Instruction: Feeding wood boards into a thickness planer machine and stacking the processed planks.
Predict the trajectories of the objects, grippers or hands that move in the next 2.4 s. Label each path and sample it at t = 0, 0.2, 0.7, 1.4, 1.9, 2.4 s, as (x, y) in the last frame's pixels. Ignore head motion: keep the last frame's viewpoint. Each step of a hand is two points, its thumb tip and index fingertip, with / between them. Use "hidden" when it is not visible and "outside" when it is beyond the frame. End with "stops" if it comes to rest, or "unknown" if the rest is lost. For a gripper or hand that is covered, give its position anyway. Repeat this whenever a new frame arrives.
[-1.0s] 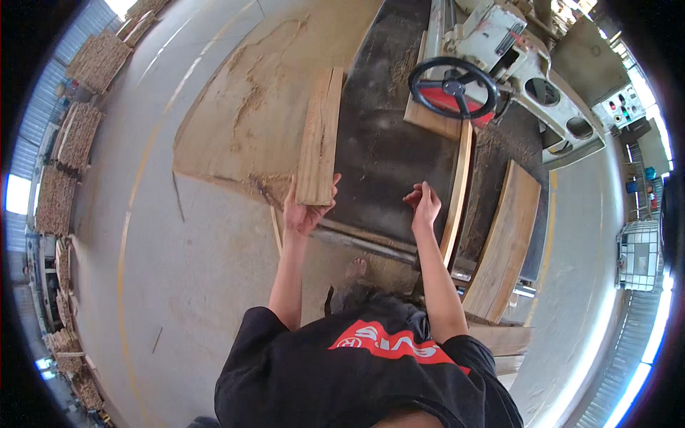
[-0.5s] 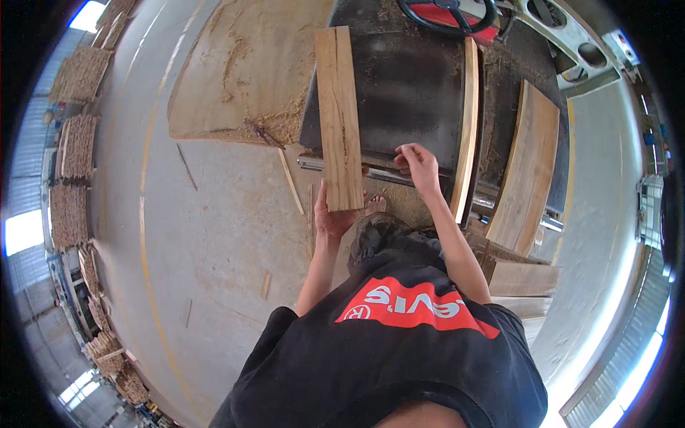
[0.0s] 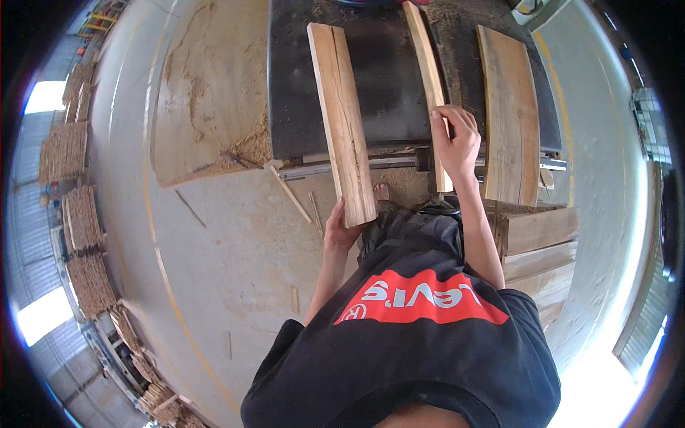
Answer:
short brown wooden board: (342, 123) (344, 116) (380, 95) (403, 62) (397, 35) (387, 18)
left hand: (336, 200)/(357, 186) (341, 196)/(346, 183) (389, 191)/(369, 152) (410, 154)/(403, 108) (407, 99)/(397, 60) (263, 91)/(232, 86)
right hand: (433, 116)/(434, 111) (424, 135)/(434, 105) (434, 137)/(442, 109) (434, 139)/(445, 113) (436, 134)/(447, 112) (437, 134)/(449, 111)

